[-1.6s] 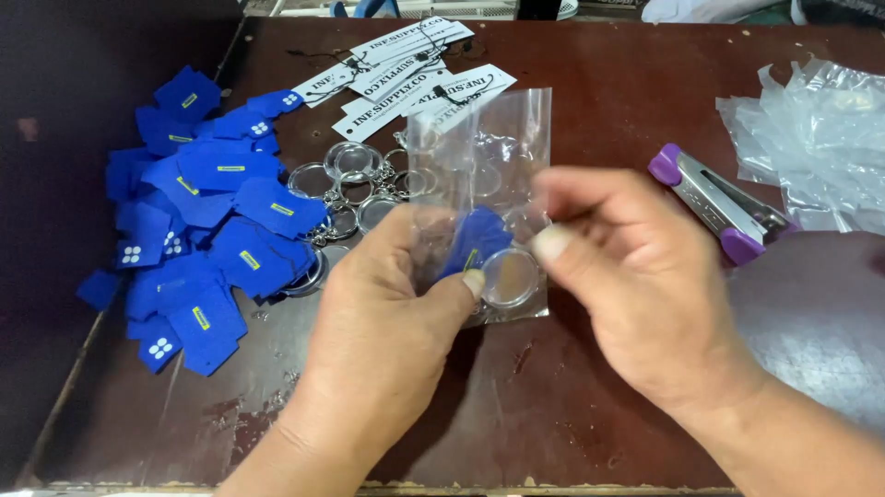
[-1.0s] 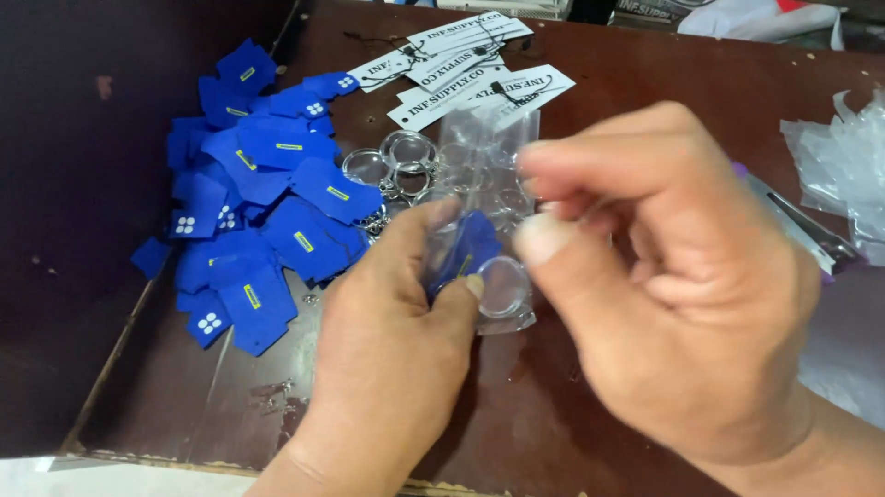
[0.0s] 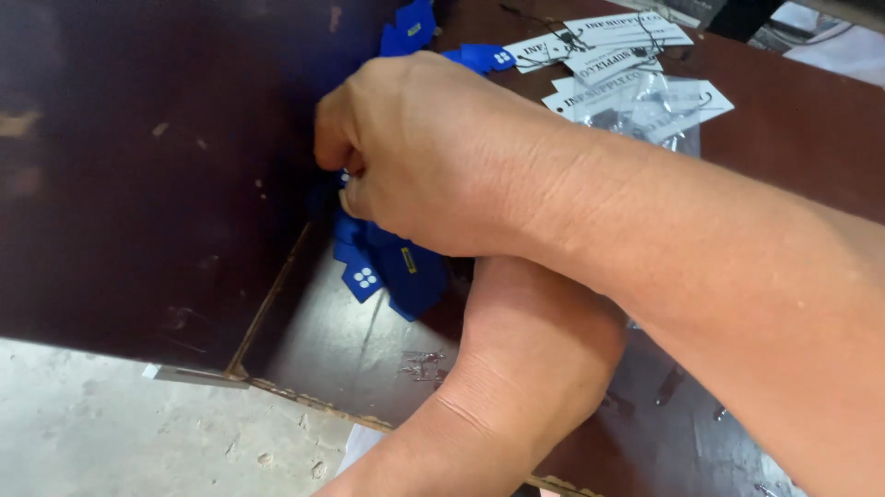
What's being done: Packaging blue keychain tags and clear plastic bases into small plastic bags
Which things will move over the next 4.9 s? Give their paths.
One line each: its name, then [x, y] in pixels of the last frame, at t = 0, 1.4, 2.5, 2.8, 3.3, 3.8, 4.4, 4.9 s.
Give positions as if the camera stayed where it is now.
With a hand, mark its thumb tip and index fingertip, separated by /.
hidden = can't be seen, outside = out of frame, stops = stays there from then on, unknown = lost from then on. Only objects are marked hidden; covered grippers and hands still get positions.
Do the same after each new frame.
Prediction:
clear plastic bag containing a blue tag and keychain: [650, 138] [635, 169] [657, 267] [680, 277] [724, 299] [721, 303] [739, 305] [725, 330]
small blue tag with four white dots: hidden [377, 114] [842, 136] [814, 227] [822, 257] [842, 256] [776, 280] [778, 291]
left hand: [549, 271]/[591, 256] [560, 331]/[576, 319] [626, 275]/[633, 294] [638, 277]/[644, 305] [707, 285]/[688, 308] [678, 273]/[668, 280] [684, 276]/[685, 286] [749, 278]/[705, 307]
right hand: [356, 194]/[339, 181] [419, 130]/[407, 135] [849, 160]/[859, 150] [824, 230]/[831, 237] [832, 268]/[829, 272] [854, 263]/[860, 248] [809, 285]/[836, 214] [803, 288]/[794, 299]

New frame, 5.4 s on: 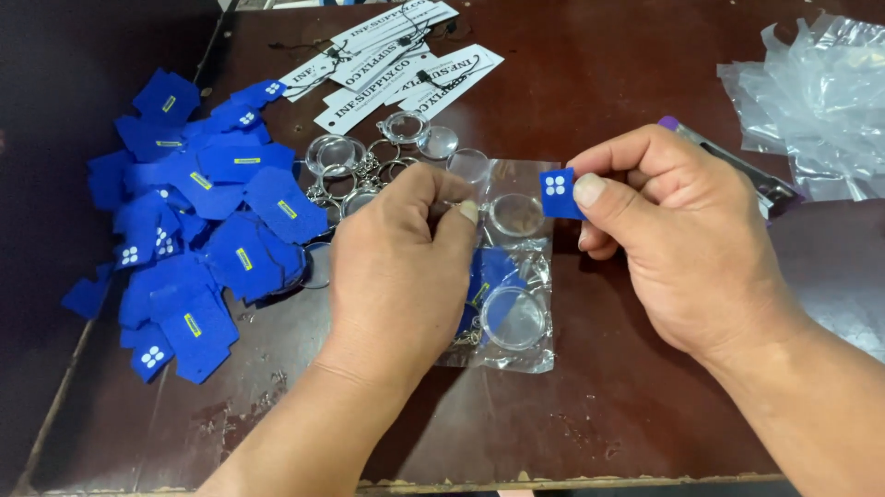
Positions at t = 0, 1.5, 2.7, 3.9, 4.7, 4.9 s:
clear plastic bag containing a blue tag and keychain: [501, 269] [498, 275] [497, 279] [497, 283] [497, 285] [499, 291]
small blue tag with four white dots: [560, 193] [568, 191] [565, 161] [558, 172] [551, 188] [538, 206]
right hand: [579, 186]/[572, 176] [583, 186]/[580, 160] [583, 157]/[569, 143] [571, 171]/[572, 155] [564, 185]/[570, 182] [552, 200]/[552, 195]

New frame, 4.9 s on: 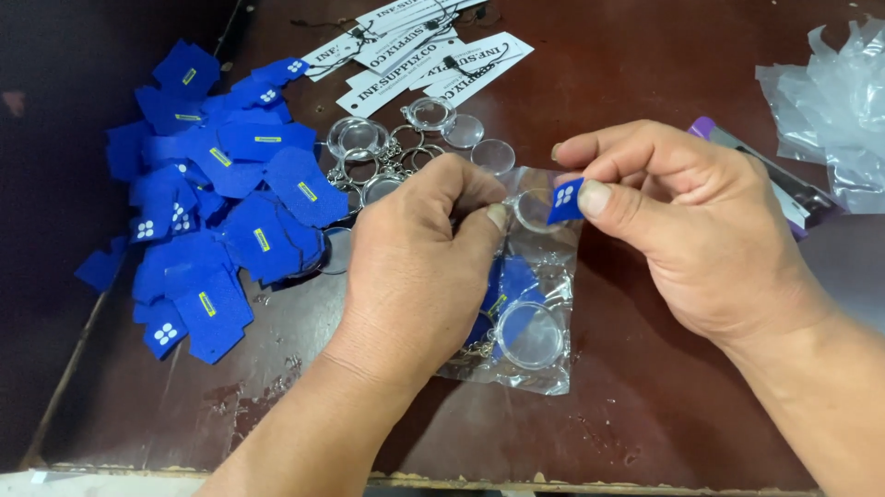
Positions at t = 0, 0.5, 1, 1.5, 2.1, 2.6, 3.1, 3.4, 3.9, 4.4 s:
small blue tag with four white dots: [567, 200] [552, 215] [568, 194] [563, 181] [562, 191] [596, 164] [574, 174] [578, 175] [598, 162] [556, 204]
left hand: [487, 216]/[502, 211] [490, 215]/[498, 220] [498, 206]/[493, 226] [501, 208]/[498, 230] [509, 212]/[502, 231] [501, 202]/[493, 232] [481, 201]/[496, 207] [481, 200]/[472, 131] [476, 214]/[485, 162] [483, 210]/[480, 152]
right hand: [582, 194]/[583, 189] [562, 208]/[560, 204] [578, 188]/[582, 193] [579, 174]/[581, 186] [574, 185]/[577, 197] [612, 157]/[614, 163] [590, 168]/[595, 179] [600, 170]/[605, 159] [609, 160]/[613, 156] [574, 194]/[567, 195]

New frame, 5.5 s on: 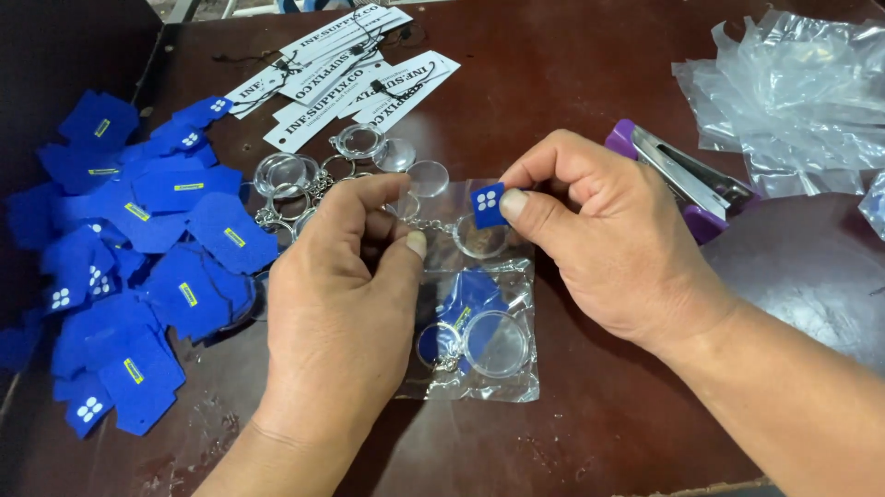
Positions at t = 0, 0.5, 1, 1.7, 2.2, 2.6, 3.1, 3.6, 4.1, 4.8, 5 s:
clear plastic bag containing a blue tag and keychain: [473, 293] [481, 293] [481, 303] [480, 316] stops
small blue tag with four white dots: [488, 206] [504, 201] [497, 202] [494, 220] [509, 195] [498, 201] [510, 189] [530, 166] [498, 203] [508, 230] [508, 230]
left hand: [407, 242]/[412, 190] [424, 224]/[420, 210] [419, 233]/[432, 234] [433, 238]/[439, 245] [433, 239]/[436, 253] [438, 240]/[438, 258] [431, 238]/[438, 249] [430, 238]/[436, 255] [435, 240]/[438, 248] [432, 239]/[435, 257] [430, 239]/[436, 257]
right hand: [505, 199]/[502, 209] [518, 194]/[515, 196] [511, 194]/[514, 207] [504, 211]/[513, 220] [520, 189]/[528, 199] [513, 194]/[513, 208] [522, 187]/[527, 198] [550, 160]/[547, 162] [516, 201]/[513, 211] [562, 147]/[532, 125] [603, 146]/[542, 104]

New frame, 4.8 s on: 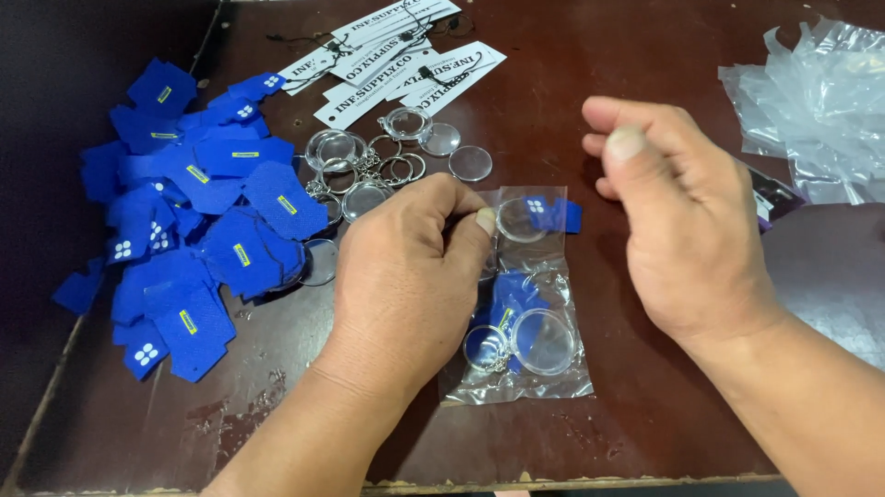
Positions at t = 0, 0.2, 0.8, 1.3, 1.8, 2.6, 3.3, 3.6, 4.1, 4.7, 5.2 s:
small blue tag with four white dots: [553, 214] [553, 214] [553, 214] [553, 214] [553, 214] [548, 210] [577, 171] [563, 193] [548, 211] [550, 210] [547, 148]
right hand: [619, 134]/[585, 114] [674, 126]/[599, 92] [615, 139]/[617, 90] [606, 145]/[600, 105] [587, 180]/[566, 161] [561, 215]/[557, 199] [596, 182]/[601, 182] [576, 199]/[579, 196] [564, 213]/[570, 216] [565, 213]/[572, 217] [557, 150]/[558, 157]

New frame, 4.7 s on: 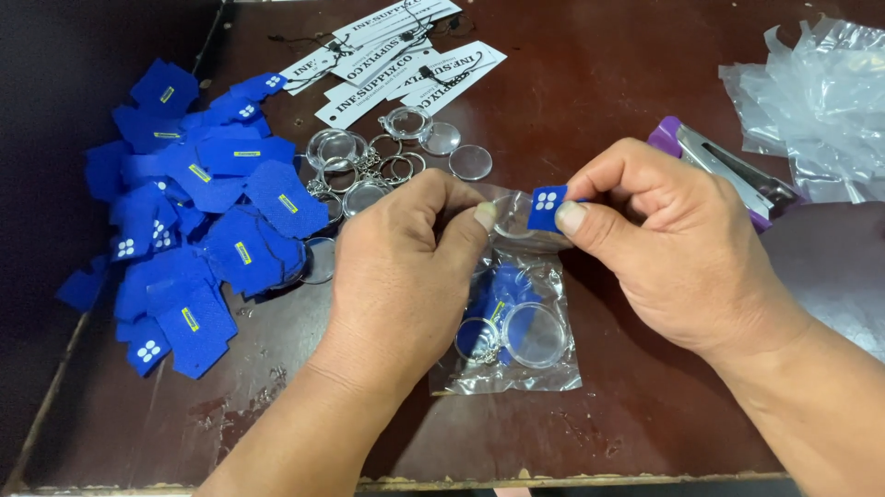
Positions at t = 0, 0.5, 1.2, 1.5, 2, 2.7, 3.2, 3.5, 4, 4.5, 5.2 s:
small blue tag with four white dots: [548, 208] [544, 147] [508, 208] [523, 178] [523, 183] [536, 169] [530, 179] [521, 192] [545, 167] [511, 205] [528, 182]
left hand: [481, 210]/[489, 225] [478, 213]/[473, 234] [477, 210]/[477, 231] [480, 215]/[479, 229] [482, 219]/[477, 233] [480, 217]/[479, 230] [484, 213]/[479, 233] [490, 217]/[482, 233] [492, 218]/[479, 238] [500, 225]/[479, 241] [505, 233]/[481, 242]
right hand: [563, 211]/[570, 215] [555, 149]/[556, 156] [522, 204]/[523, 209] [540, 179]/[536, 185] [538, 180]/[534, 186] [550, 168]/[547, 179] [548, 174]/[541, 180] [533, 186]/[526, 193] [564, 161]/[561, 163] [526, 205]/[521, 196] [539, 180]/[543, 181]

